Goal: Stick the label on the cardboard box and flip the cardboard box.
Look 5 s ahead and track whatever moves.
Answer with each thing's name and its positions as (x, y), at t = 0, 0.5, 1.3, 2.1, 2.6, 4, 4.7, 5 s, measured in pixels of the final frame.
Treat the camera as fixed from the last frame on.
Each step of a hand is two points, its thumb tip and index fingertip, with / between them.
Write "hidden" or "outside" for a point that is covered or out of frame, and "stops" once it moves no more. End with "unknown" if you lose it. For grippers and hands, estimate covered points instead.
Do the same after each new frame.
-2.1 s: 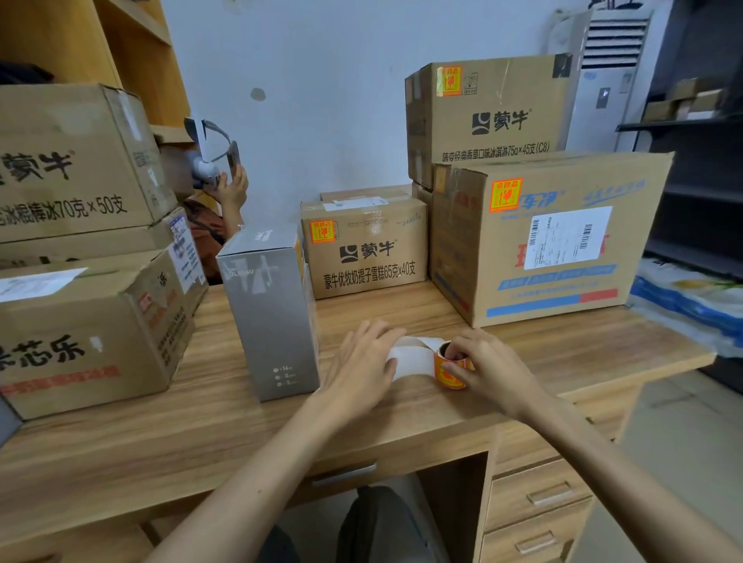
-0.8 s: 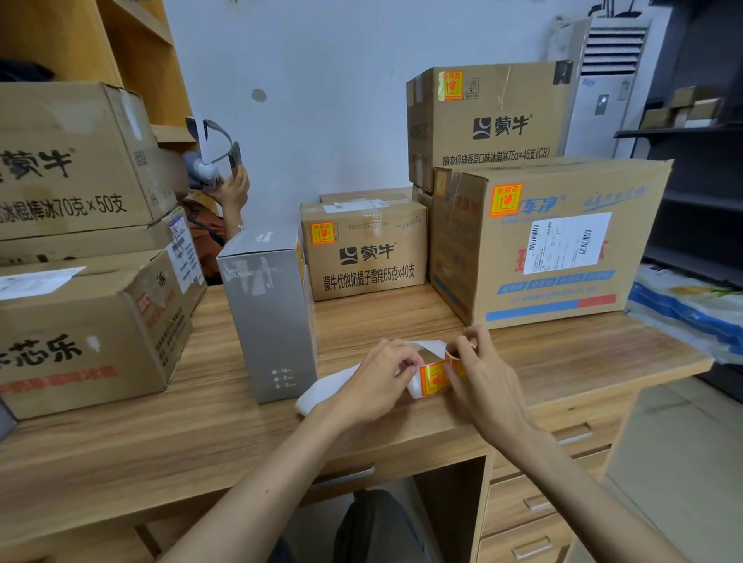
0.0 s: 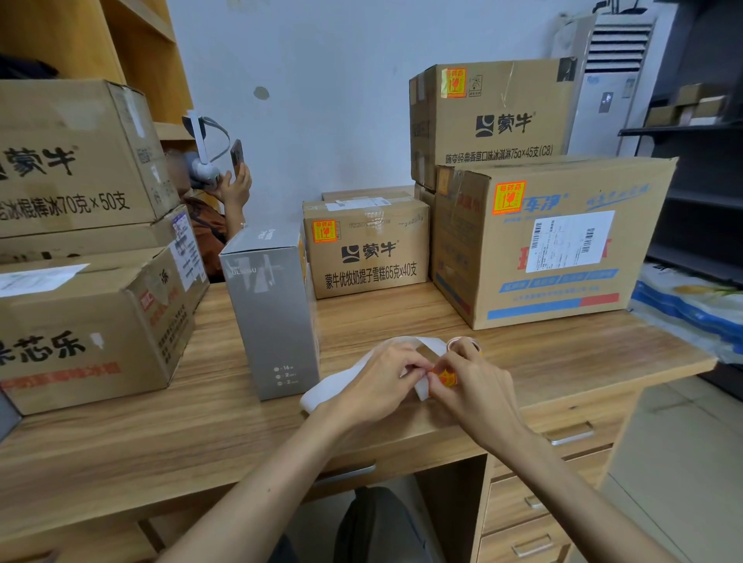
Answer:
roll of orange labels with trailing white backing strip: (462, 354) (462, 353) (464, 370) (464, 362) stops
orange fragile label: (443, 378) (435, 376) (461, 341) (322, 294) (265, 290) (248, 275) (245, 270) (251, 274)
left hand: (425, 363)/(436, 363) (414, 357)/(422, 366) (416, 343)/(420, 335) (309, 298)/(315, 298) (244, 291)/(247, 296) (233, 273)/(229, 279) (229, 269)/(203, 275) (241, 270)/(238, 240)
right hand: (428, 377)/(441, 376) (453, 377)/(460, 384) (482, 356)/(489, 358) (334, 318)/(343, 320) (288, 278)/(291, 285) (267, 267)/(275, 274) (270, 269)/(280, 269) (261, 267)/(271, 234)

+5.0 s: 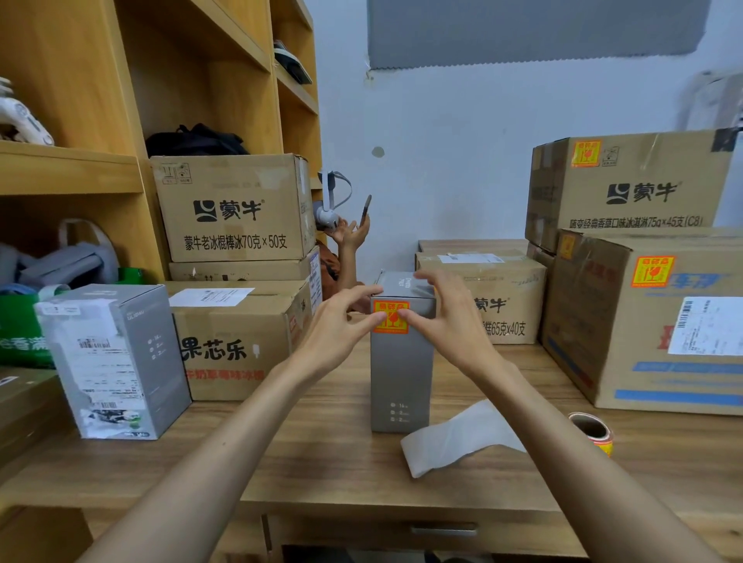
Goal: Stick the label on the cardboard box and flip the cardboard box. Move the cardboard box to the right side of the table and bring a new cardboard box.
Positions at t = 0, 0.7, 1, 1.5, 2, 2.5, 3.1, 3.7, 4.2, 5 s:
tall gray cardboard box with handwriting: (402, 354) (402, 358) (402, 358) (405, 355) (420, 352) (453, 310) (675, 327) outside outside outside
orange fragile label: (390, 316) (391, 318) (391, 317) (381, 312) (380, 303) (415, 264) (646, 257) outside outside outside
left hand: (384, 312)/(383, 286) (382, 308)/(382, 294) (383, 320)/(380, 292) (375, 322)/(375, 285) (419, 337)/(377, 275) (449, 310)/(430, 258) (698, 315)/(630, 251) outside outside (290, 274)/(284, 264)
right hand: (400, 311)/(411, 284) (403, 315)/(408, 291) (402, 324)/(408, 289) (397, 320)/(406, 289) (452, 307)/(467, 286) (483, 296)/(492, 278) outside outside outside (363, 277)/(379, 280)

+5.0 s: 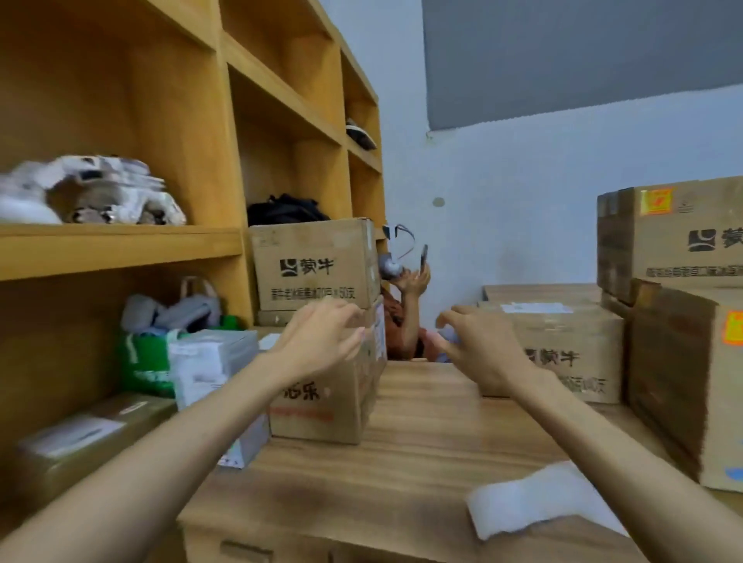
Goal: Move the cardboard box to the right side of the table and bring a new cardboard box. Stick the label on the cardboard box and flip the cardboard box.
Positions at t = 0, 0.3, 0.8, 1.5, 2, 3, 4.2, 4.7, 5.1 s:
tall gray cardboard box with torn shipping labels: (216, 377) (216, 377) (218, 397) (302, 395) (447, 397) (483, 401) stops
roll of orange labels with trailing white backing strip: (698, 535) (698, 535) (698, 535) (698, 535) (698, 535) (698, 535) (687, 524) (688, 522) (691, 518)
left hand: (363, 326)/(358, 317) (238, 332)/(237, 315) (189, 357)/(189, 327) (289, 354)/(287, 333) (439, 350)/(424, 325) (474, 367)/(474, 329) (616, 498)/(644, 504) (628, 505)/(641, 522) (640, 510)/(648, 526)
right hand: (427, 331)/(442, 333) (299, 336)/(319, 330) (217, 351)/(240, 329) (308, 352)/(329, 332) (464, 352)/(475, 329) (527, 362)/(535, 335) (682, 530)/(677, 514) (663, 547)/(678, 539) (645, 527)/(663, 540)

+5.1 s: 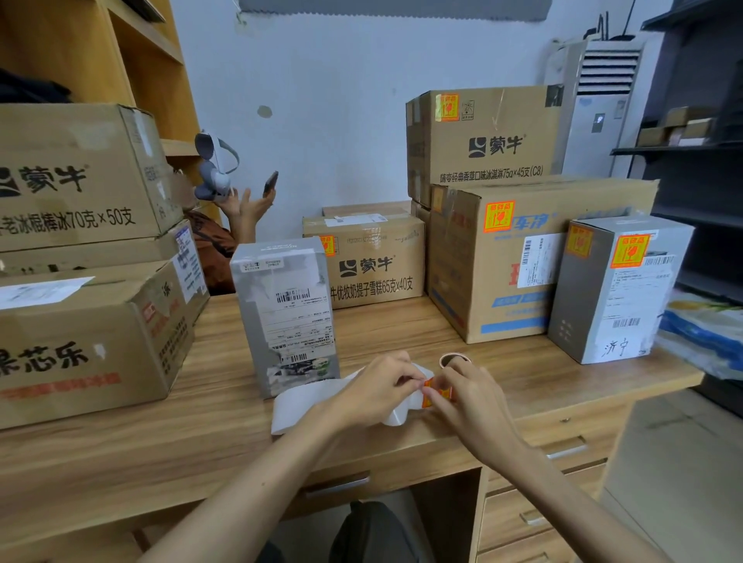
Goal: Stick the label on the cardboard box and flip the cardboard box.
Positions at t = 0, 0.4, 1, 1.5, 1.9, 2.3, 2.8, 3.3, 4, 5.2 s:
orange fragile label: (433, 392) (438, 396) (450, 395) (479, 383) (441, 335) (358, 327) (293, 312) (254, 296) (259, 285) (256, 279)
left hand: (422, 376)/(428, 385) (426, 381)/(432, 391) (419, 373)/(423, 380) (415, 363)/(422, 367) (404, 329)/(405, 342) (352, 318)/(354, 323) (277, 303)/(278, 309) (242, 293)/(237, 296) (250, 284)/(240, 291) (246, 284)/(234, 286)
right hand: (425, 388)/(437, 392) (428, 390)/(437, 398) (460, 401)/(474, 415) (494, 385)/(508, 395) (456, 349)/(465, 362) (380, 334)/(384, 349) (309, 305)/(312, 316) (263, 291)/(277, 296) (272, 283)/(283, 288) (267, 275)/(284, 246)

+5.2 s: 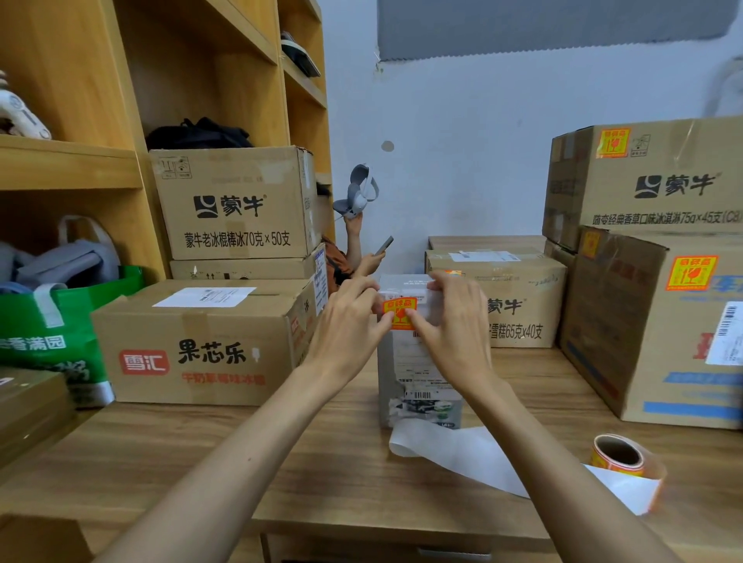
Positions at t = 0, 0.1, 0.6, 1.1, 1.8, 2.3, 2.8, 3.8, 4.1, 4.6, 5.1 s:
tall gray cardboard box with torn shipping labels: (418, 354) (418, 353) (419, 352) (419, 350) (418, 350) (419, 349) (422, 349) (412, 353) (421, 354) (444, 362) (444, 362)
left hand: (390, 315)/(379, 316) (389, 314)/(379, 315) (400, 310)/(369, 299) (391, 297)/(389, 284) (388, 317)/(388, 282) (390, 324)/(386, 281) (385, 300)/(388, 282) (381, 323)/(383, 285) (394, 326)/(393, 289) (445, 336)/(440, 301) (630, 486)/(607, 461)
right hand: (410, 309)/(430, 282) (409, 307)/(421, 283) (409, 308)/(420, 291) (406, 294)/(417, 291) (410, 316)/(419, 289) (409, 327)/(421, 286) (412, 305)/(419, 290) (427, 313)/(429, 288) (440, 312)/(437, 287) (512, 367)/(509, 349) (627, 467)/(623, 456)

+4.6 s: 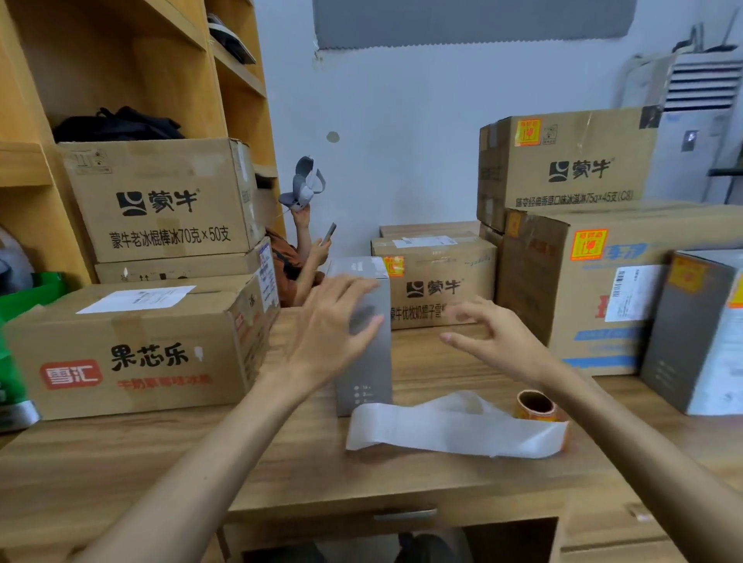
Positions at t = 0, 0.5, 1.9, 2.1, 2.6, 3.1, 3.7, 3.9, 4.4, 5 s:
left hand: (380, 315)/(374, 283) (541, 428)/(524, 410) (493, 410)/(493, 416) (490, 409)/(494, 413) (491, 410)/(498, 415) (496, 414)/(508, 422) stops
right hand: (442, 337)/(439, 322) (541, 413)/(537, 404) (528, 419)/(530, 417) (522, 414)/(525, 411) (499, 434)/(513, 434) (500, 426)/(508, 431) (501, 428)/(513, 438) stops

